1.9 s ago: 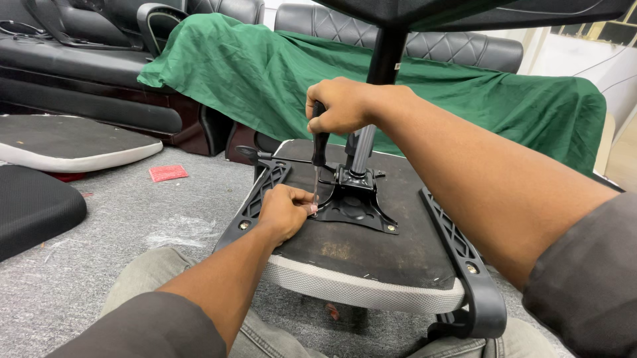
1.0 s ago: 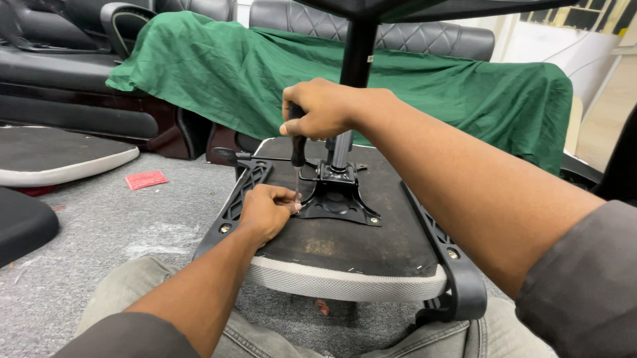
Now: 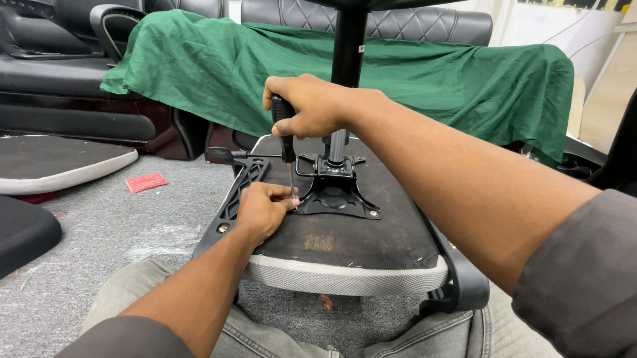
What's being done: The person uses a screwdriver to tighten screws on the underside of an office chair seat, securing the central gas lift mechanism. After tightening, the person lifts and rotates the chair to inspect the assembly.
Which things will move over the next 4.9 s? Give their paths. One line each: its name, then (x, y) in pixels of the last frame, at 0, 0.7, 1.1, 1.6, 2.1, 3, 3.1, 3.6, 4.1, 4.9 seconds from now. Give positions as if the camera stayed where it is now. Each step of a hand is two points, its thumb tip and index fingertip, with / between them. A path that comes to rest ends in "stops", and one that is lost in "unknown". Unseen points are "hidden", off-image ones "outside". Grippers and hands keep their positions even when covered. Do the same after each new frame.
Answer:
black-handled screwdriver: (288, 152) (291, 151) (294, 149) (297, 150) (294, 151) (298, 149) (296, 150) (301, 150) (297, 149) (295, 148)
right hand: (279, 132)/(275, 108) (276, 121)/(296, 108) (279, 120)/(307, 114) (281, 121)/(315, 124) (277, 120)/(310, 123) (292, 127)/(295, 104) (289, 127)/(293, 108) (294, 129)/(309, 114) (293, 129)/(297, 110) (288, 122)/(286, 100)

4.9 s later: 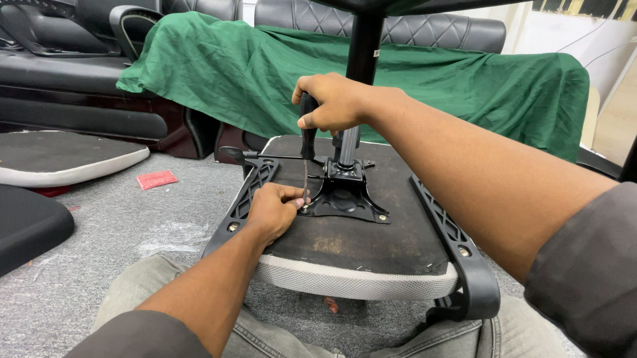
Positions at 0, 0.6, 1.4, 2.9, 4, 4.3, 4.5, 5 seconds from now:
right hand: (301, 124)/(300, 102) (315, 125)/(298, 109) (296, 128)/(325, 114) (303, 130)/(310, 118) (300, 135)/(323, 123) (311, 129)/(328, 115) (310, 131)/(311, 113) (302, 132)/(305, 119)

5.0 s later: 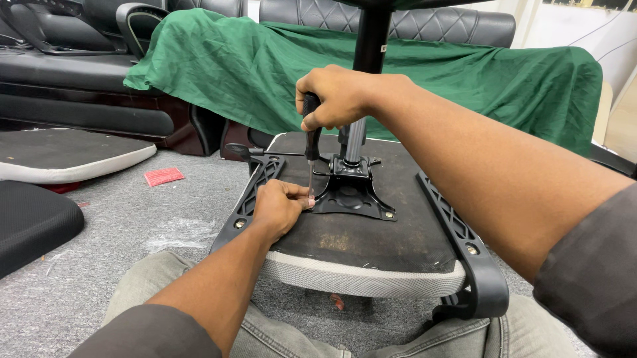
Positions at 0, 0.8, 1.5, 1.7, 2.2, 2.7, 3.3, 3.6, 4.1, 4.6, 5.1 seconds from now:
right hand: (308, 129)/(311, 116) (310, 121)/(350, 125) (300, 122)/(344, 125) (317, 127)/(348, 126) (309, 130)/(328, 120) (307, 131)/(325, 118) (308, 128)/(324, 118) (302, 129)/(323, 116) (312, 129)/(322, 115) (303, 127)/(318, 118) (303, 120)/(339, 126)

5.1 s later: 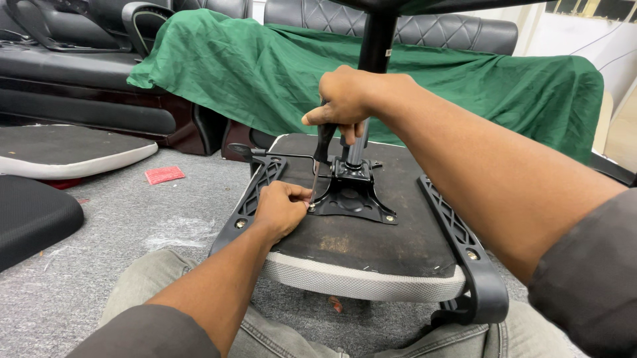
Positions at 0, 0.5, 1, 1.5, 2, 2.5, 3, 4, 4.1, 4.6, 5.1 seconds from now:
right hand: (307, 122)/(343, 129) (315, 127)/(314, 109) (312, 128)/(316, 114) (322, 131)/(336, 110) (311, 132)/(315, 113) (308, 127)/(325, 116) (306, 131)/(302, 109) (308, 115)/(336, 121) (306, 111)/(336, 124) (312, 123)/(322, 119) (312, 124)/(332, 121)

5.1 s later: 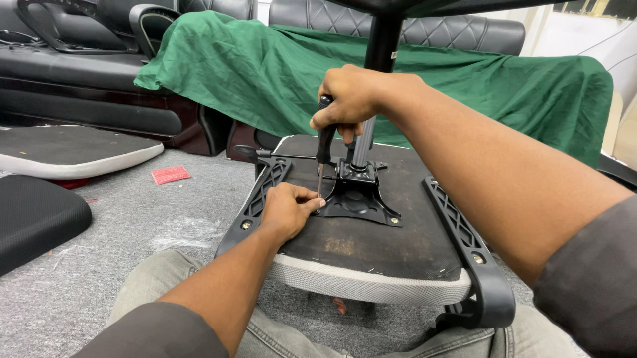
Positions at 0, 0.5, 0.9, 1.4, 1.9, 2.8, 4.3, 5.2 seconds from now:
right hand: (317, 126)/(337, 124) (326, 129)/(331, 125) (328, 131)/(335, 125) (319, 129)/(324, 119) (315, 130)/(335, 123) (313, 126)/(320, 120) (295, 133)/(330, 130) (312, 128)/(332, 133)

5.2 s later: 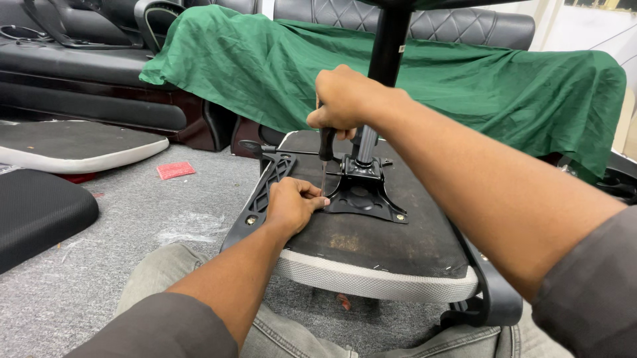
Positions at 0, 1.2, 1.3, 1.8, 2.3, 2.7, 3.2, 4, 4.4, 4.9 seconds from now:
right hand: (318, 123)/(338, 128) (324, 123)/(343, 126) (332, 120)/(349, 125) (318, 127)/(337, 125) (328, 119)/(349, 127) (322, 123)/(333, 123) (323, 125)/(343, 124) (324, 119)/(348, 122) (327, 111)/(351, 123) (319, 121)/(342, 123)

